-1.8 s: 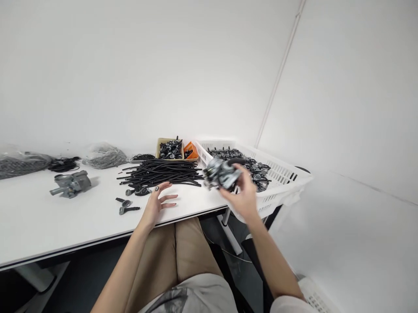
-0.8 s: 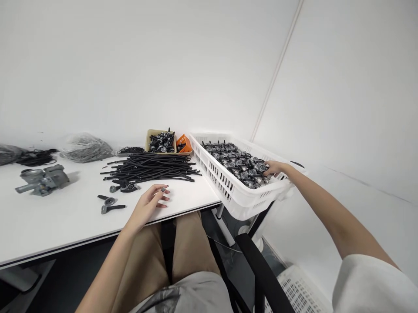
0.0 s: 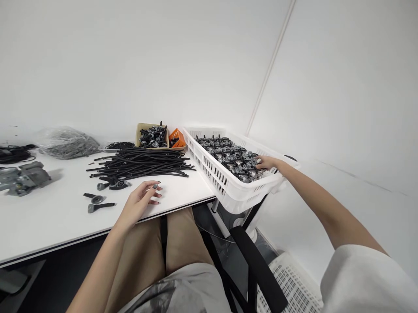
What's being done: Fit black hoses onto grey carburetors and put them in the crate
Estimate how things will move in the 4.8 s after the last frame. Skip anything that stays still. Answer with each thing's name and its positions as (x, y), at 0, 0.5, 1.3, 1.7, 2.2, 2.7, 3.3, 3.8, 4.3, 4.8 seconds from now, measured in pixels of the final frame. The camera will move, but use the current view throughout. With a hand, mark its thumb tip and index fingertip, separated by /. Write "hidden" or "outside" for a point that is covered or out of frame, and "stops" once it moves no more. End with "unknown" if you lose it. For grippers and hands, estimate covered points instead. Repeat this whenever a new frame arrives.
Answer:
grey metal carburetor: (24, 178) (24, 178) (24, 178) (24, 178) (20, 181) (62, 220) (153, 188) (153, 192) stops
small metal cap with black stem: (98, 207) (98, 207) (98, 207) (98, 207) (117, 196) (156, 185) (161, 175) (157, 180) stops
left hand: (158, 186)/(160, 184) (156, 185)/(159, 184) (128, 193)/(132, 194) outside (3, 192)/outside (76, 198)/(67, 212) (160, 189)/(149, 174) (155, 187)/(151, 180) stops
right hand: (253, 167)/(254, 159) (255, 159)/(256, 158) (156, 204)/(145, 205) (102, 210)/(99, 208) (118, 193)/(114, 192) (156, 181)/(157, 179) (164, 171)/(165, 167) (156, 179)/(154, 174) (156, 180)/(156, 178) (158, 180)/(159, 178)

